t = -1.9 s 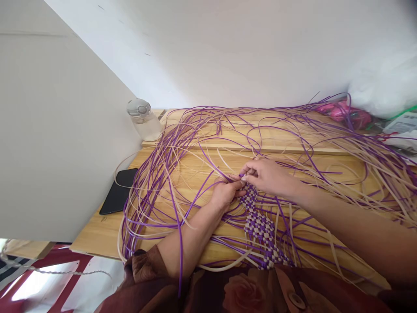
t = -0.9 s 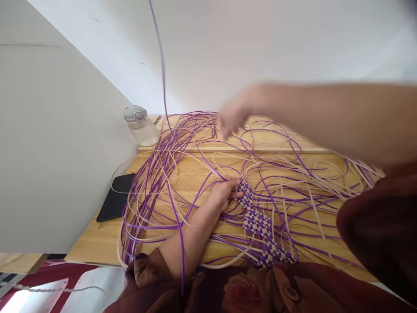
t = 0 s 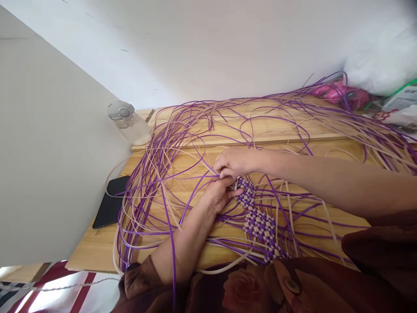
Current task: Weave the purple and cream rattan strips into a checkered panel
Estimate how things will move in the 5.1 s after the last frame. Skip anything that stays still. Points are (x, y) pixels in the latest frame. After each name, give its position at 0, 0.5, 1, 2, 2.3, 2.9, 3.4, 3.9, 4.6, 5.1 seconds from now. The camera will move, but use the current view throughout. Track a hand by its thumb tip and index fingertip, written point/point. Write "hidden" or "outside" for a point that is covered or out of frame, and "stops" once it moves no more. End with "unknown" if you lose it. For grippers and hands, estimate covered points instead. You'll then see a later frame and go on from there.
purple and cream woven rattan panel: (258, 221) (258, 223) (259, 226) (260, 233) (257, 223) (257, 220) (257, 219) (257, 222) stops
left hand: (236, 178)/(234, 173) (234, 176)/(235, 176) (235, 178)/(235, 179) (243, 177)/(238, 187) (236, 170)/(235, 177) (235, 170)/(232, 177) (243, 176)/(239, 175) (241, 177)/(238, 175) (242, 176)/(238, 177) (244, 179)/(243, 178)
right hand: (223, 175)/(227, 177) (239, 187)/(239, 187) (241, 188)/(247, 198) (235, 195)/(237, 205) (245, 166)/(245, 172) (243, 130)/(240, 139) (238, 157)/(241, 169) (242, 163)/(238, 165) (248, 165)/(249, 166) (242, 183)/(235, 183)

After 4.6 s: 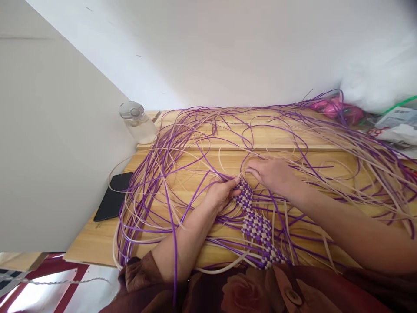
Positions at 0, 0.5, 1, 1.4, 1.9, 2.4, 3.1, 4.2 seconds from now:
cream rattan strip: hidden hidden hidden hidden hidden hidden (245, 177) (243, 190)
right hand: (249, 169)/(250, 170) (243, 185)/(236, 185) (236, 193)/(228, 173) (243, 179)/(238, 181) (237, 172)/(225, 176) (240, 176)/(240, 184) (246, 179)/(247, 184) (248, 193)/(243, 194)

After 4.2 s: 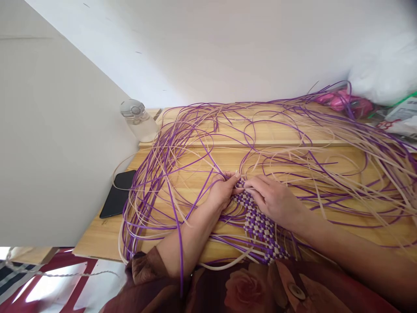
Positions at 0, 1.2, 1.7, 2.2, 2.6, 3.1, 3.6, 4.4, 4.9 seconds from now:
cream rattan strip: (245, 187) hidden hidden hidden (255, 172) (243, 153) (244, 180) (241, 172) (243, 172)

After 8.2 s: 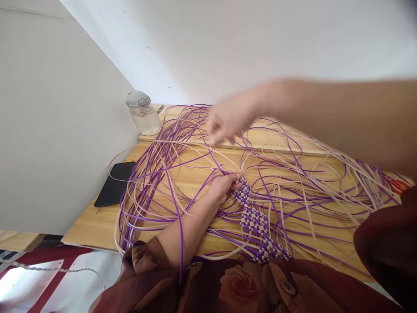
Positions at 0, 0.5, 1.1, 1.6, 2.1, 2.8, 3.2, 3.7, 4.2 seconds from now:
cream rattan strip: hidden (216, 156) (191, 192) (190, 194) (192, 189) (181, 186) (180, 189) (183, 187) (181, 192)

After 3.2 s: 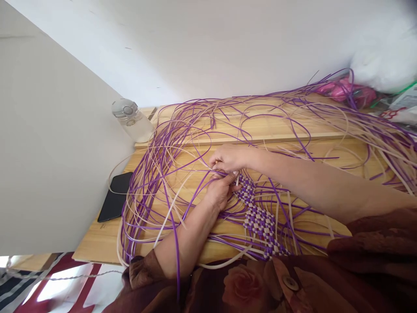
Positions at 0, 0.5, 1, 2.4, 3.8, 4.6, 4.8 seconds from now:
purple and cream woven rattan panel: (259, 218) (260, 218) (260, 220) (260, 223) (259, 219) (266, 213) (265, 205)
left hand: (240, 172)/(234, 168) (239, 171)/(237, 171) (236, 171)/(234, 173) (241, 173)/(239, 177) (234, 165)/(236, 171) (150, 141)/(158, 144) unknown
right hand: (218, 167)/(216, 172) (212, 165)/(213, 168) (241, 183)/(237, 181) (238, 186)/(239, 190) (244, 174)/(236, 170) (260, 159)/(265, 162) (262, 157)/(265, 160)

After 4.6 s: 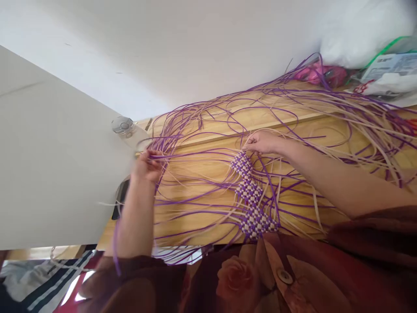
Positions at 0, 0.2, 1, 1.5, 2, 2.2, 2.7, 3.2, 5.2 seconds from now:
purple and cream woven rattan panel: (250, 195) (252, 189) (252, 168) (248, 169) (257, 186) (259, 187) (260, 188) (251, 186) (229, 174)
right hand: (240, 149)/(245, 150) (243, 147)/(247, 149) (244, 140)/(244, 125) (236, 148)/(238, 136) (268, 156)/(264, 142) (268, 157)/(263, 147) (269, 157)/(263, 144) (259, 162)/(253, 153) (283, 163)/(285, 167)

